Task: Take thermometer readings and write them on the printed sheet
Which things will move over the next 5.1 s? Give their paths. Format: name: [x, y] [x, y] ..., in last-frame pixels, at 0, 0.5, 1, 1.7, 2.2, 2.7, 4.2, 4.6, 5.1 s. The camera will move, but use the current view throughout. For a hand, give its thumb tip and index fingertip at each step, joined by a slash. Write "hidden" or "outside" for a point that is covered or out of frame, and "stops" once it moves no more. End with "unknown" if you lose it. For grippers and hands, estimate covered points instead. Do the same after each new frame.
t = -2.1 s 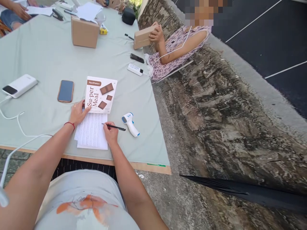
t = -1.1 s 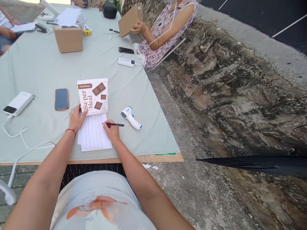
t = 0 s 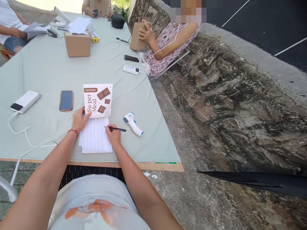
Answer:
black pen: [116, 128] [116, 129] [116, 129] [118, 129] [117, 129] [118, 129] [122, 128] stops

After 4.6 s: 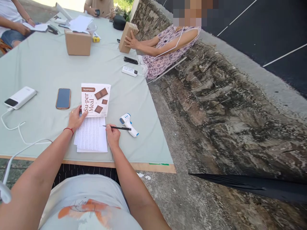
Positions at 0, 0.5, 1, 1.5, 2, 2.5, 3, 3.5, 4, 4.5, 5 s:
black pen: [118, 128] [118, 127] [117, 130] [109, 128] stops
white and blue infrared thermometer: [128, 124] [128, 124] [128, 124] [128, 124] [128, 124] [129, 122] [102, 119] [100, 119] [100, 120] [112, 120] [138, 126]
right hand: [108, 125]/[106, 127] [108, 125]/[106, 127] [109, 125]/[107, 124] [111, 125]/[106, 119] [117, 124]/[113, 117] [125, 127]/[130, 125] [99, 121]/[100, 125] [98, 120]/[99, 124] [98, 120]/[99, 124] [108, 123]/[108, 125] [126, 129]/[123, 131]

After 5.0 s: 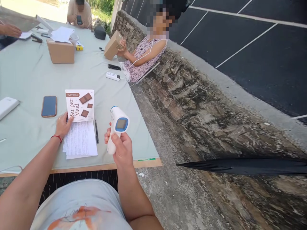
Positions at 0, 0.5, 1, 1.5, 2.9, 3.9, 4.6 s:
white Super Meal box: [80, 105] [84, 107] [86, 109] stops
left hand: [72, 116]/[73, 114] [75, 119]/[71, 111] [78, 126]/[71, 115] [89, 143]/[88, 136] unknown
right hand: [110, 132]/[108, 134] [114, 131]/[119, 126] [98, 131]/[99, 125] unknown

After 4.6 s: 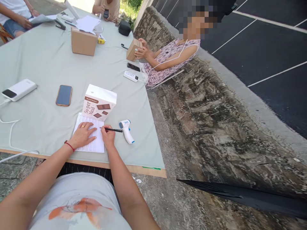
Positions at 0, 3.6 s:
left hand: [95, 136]/[96, 130] [86, 111]/[86, 106]

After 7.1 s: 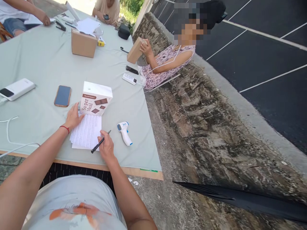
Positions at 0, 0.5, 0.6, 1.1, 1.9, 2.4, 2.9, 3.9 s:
black pen: [100, 142] [112, 128] [111, 127] stops
left hand: [84, 115]/[80, 103] [93, 136]/[94, 131] stops
right hand: [99, 138]/[99, 132] [102, 126]/[102, 125] [101, 127]/[101, 126] stops

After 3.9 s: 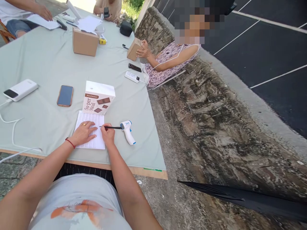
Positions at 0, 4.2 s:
white and blue infrared thermometer: [128, 132] [118, 121]
left hand: [95, 135]/[97, 130] [87, 110]/[83, 100]
right hand: [103, 127]/[103, 127] [113, 124]/[111, 124]

